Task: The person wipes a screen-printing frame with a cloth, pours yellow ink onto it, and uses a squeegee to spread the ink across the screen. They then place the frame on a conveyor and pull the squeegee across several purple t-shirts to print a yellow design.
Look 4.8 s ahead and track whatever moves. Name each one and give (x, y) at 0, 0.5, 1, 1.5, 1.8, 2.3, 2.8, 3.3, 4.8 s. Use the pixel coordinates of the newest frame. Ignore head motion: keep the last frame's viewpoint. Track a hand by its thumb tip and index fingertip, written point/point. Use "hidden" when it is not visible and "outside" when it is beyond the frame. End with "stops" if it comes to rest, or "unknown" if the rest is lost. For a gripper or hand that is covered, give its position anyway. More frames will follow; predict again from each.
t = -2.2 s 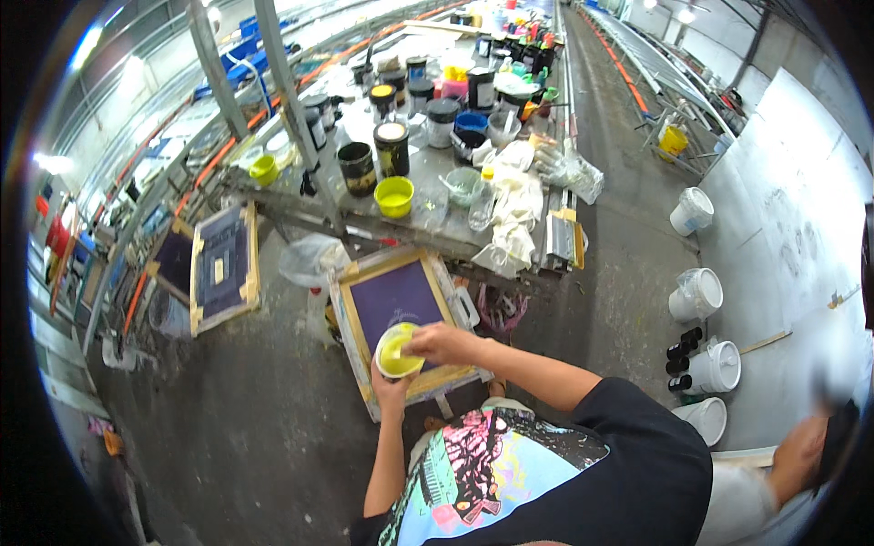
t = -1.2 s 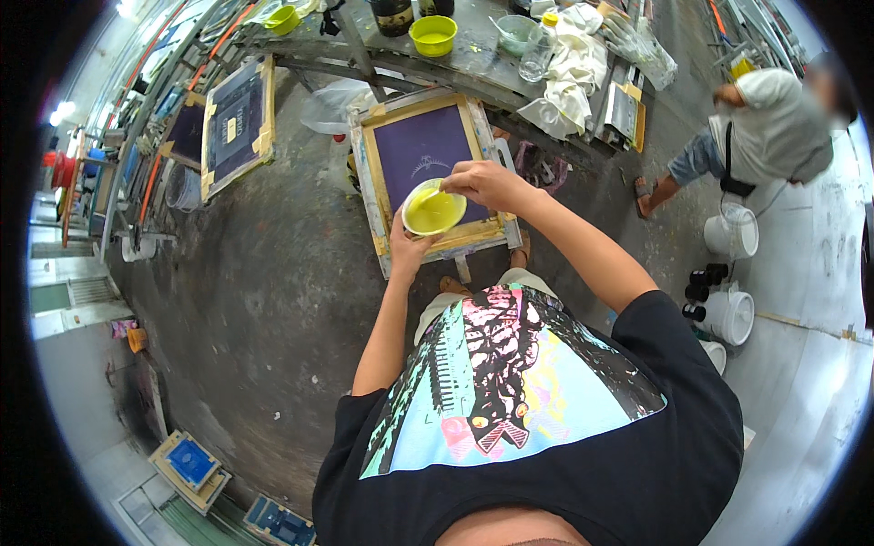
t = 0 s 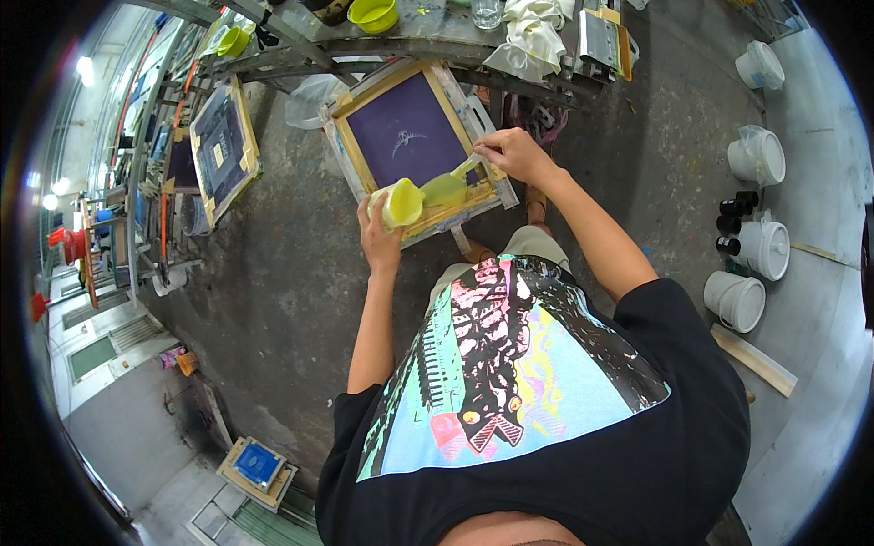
clear plastic cup of yellow ink: (397, 203) (392, 197) (379, 204) (385, 196) (400, 174) (428, 26) (445, 20) stops
small ink spatula: (467, 165) (452, 157) (413, 163) (397, 181) (403, 175) (427, 14) (445, 14) (445, 14) hidden
metal-handled squeegee with amber blade: (604, 44) (604, 44) (604, 44) (604, 44) (604, 44) (604, 44) (601, 53) (454, 136) (206, 444)
screen-printing frame with purple mesh: (414, 147) (414, 147) (414, 147) (414, 147) (414, 147) (414, 147) (414, 147) (414, 147) (198, 204)
left hand: (400, 225)/(385, 193) (397, 219)/(386, 183) (391, 225)/(368, 190) (403, 216)/(367, 192) (423, 189)/(391, 174) (454, 45)/(417, 39) (528, 64)/(517, 60) (451, 137)/(450, 141) (222, 450)/(217, 457)
right hand: (477, 151)/(475, 145) (460, 146)/(459, 139) (411, 157)/(411, 152) (416, 180)/(415, 179) (399, 140)/(400, 127) (623, 91)/(622, 87) (623, 70)/(618, 75) (513, 110)/(509, 111) (202, 188)/(209, 188)

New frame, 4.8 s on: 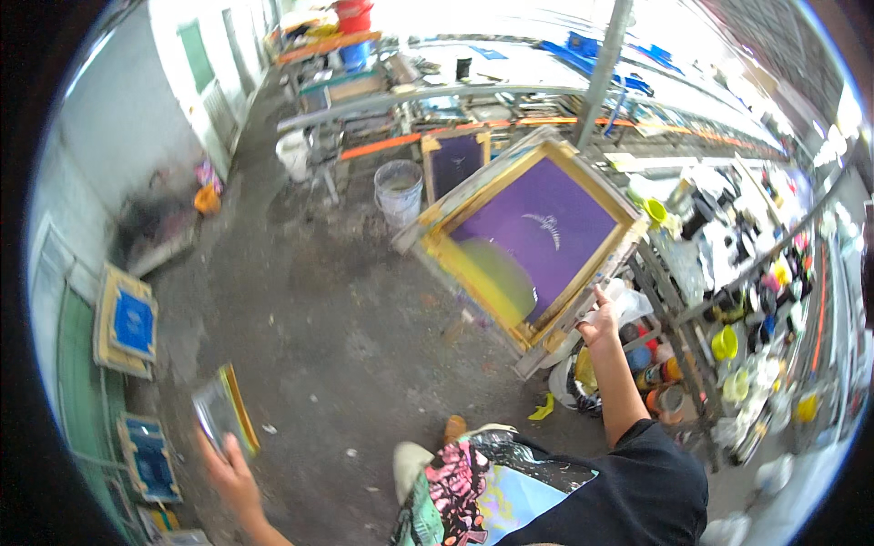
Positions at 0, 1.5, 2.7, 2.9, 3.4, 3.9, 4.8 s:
metal-handled squeegee with amber blade: (225, 414) (281, 170) (540, 123) (557, 125) (553, 113) (569, 104) (617, 91)
screen-printing frame with purple mesh: (526, 246) (574, 203) (634, 126) (642, 118) (660, 112) (671, 101) (683, 90)
left hand: (227, 435)/(197, 419) (283, 175)/(283, 178) (536, 126)/(541, 127) (552, 128)/(556, 129) (547, 113)/(545, 112) (564, 107)/(560, 107) (615, 92)/(613, 92)
right hand: (595, 278)/(584, 278) (567, 236)/(569, 243) (628, 126)/(631, 136) (638, 119)/(639, 126) (660, 112)/(661, 119) (676, 100)/(676, 106) (686, 90)/(687, 95)

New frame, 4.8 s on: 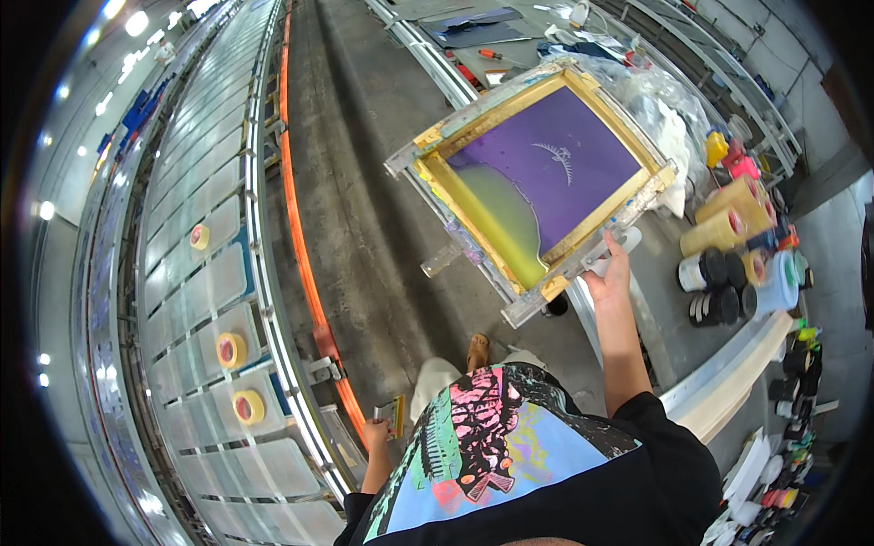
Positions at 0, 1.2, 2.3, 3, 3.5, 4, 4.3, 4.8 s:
metal-handled squeegee with amber blade: (391, 416) (312, 154) (293, 2) outside outside outside stops
screen-printing frame with purple mesh: (533, 184) outside outside outside outside outside stops
left hand: (388, 419)/(386, 420) (309, 152)/(304, 158) (284, 2)/(287, 6) outside outside outside stops
right hand: (610, 232)/(605, 229) (426, 3)/(429, 9) outside outside outside outside stops

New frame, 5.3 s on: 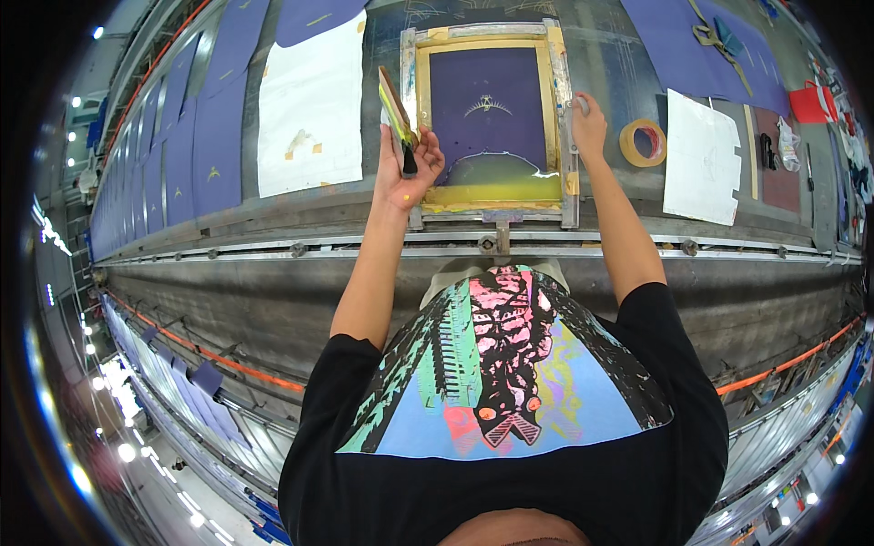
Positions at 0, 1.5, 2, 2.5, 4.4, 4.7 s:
metal-handled squeegee with amber blade: (399, 120) (526, 168) (506, 189) (493, 161) (476, 165) (357, 194)
screen-printing frame with purple mesh: (488, 120) (498, 121) (498, 126) (500, 128) (453, 118) (337, 146)
left hand: (383, 125)/(408, 135) (506, 169)/(516, 156) (486, 184)/(506, 181) (479, 176)/(475, 158) (477, 193)/(481, 161) (357, 213)/(357, 190)
right hand: (574, 100)/(581, 92) (579, 94)/(582, 91) (583, 100)/(581, 98) (587, 101)/(583, 99) (565, 72)/(559, 70) (425, 82)/(422, 80)

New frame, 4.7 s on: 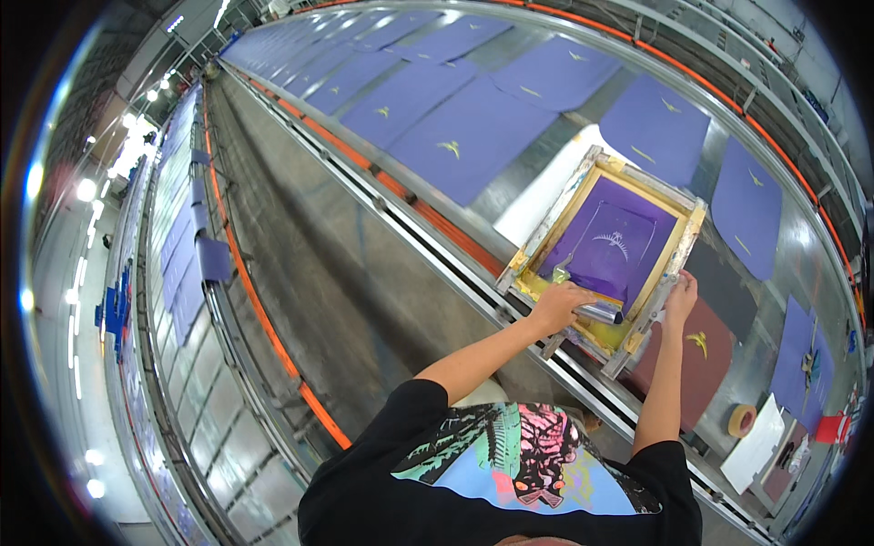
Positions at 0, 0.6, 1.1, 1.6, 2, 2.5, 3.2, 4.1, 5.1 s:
metal-handled squeegee with amber blade: (590, 303) (462, 228) (417, 162) (426, 164) (423, 178) (470, 133) (468, 137) (445, 159) (361, 127)
screen-printing frame with purple mesh: (608, 257) (492, 180) (455, 150) (453, 154) (454, 152) (454, 152) (454, 152) (454, 152) (383, 108)
left hand: (575, 314)/(594, 301) (451, 228)/(470, 221) (398, 164)/(407, 156) (415, 160)/(423, 159) (413, 174)/(423, 178) (456, 132)/(468, 129) (456, 135)/(468, 135) (436, 159)/(447, 159) (350, 133)/(362, 125)
right hand: (683, 277)/(680, 272) (567, 194)/(566, 191) (506, 165)/(507, 164) (509, 170)/(511, 170) (507, 170)/(510, 171) (505, 170)/(508, 172) (504, 171)/(507, 172) (506, 171)/(507, 173) (418, 117)/(421, 119)

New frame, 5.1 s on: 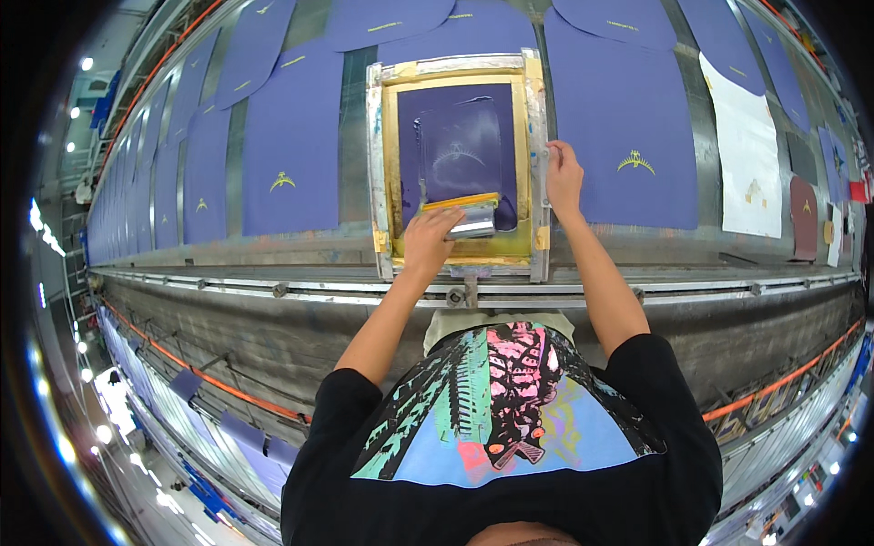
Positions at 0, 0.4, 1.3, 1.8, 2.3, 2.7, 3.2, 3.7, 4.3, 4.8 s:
metal-handled squeegee with amber blade: (459, 217) (455, 206) (458, 112) (463, 206) (334, 220) (290, 230) (285, 153) (293, 204) (299, 206) (237, 231)
screen-printing frame with purple mesh: (457, 161) (457, 163) (457, 163) (458, 165) (316, 180) (274, 187) (280, 186) (280, 186) (280, 186) (225, 200)
left hand: (447, 238)/(462, 214) (440, 219)/(458, 202) (442, 129)/(453, 114) (452, 221)/(468, 203) (326, 238)/(333, 215) (285, 251)/(288, 231) (277, 168)/(286, 153) (283, 207)/(290, 193) (292, 214)/(299, 204) (235, 246)/(236, 228)
right hand: (557, 148)/(553, 146) (553, 150)/(549, 149) (552, 149)/(549, 147) (556, 145)/(554, 143) (400, 149)/(401, 146) (345, 160)/(347, 158) (349, 163)/(351, 161) (352, 163)/(355, 162) (358, 158)/(361, 156) (263, 172)/(268, 168)

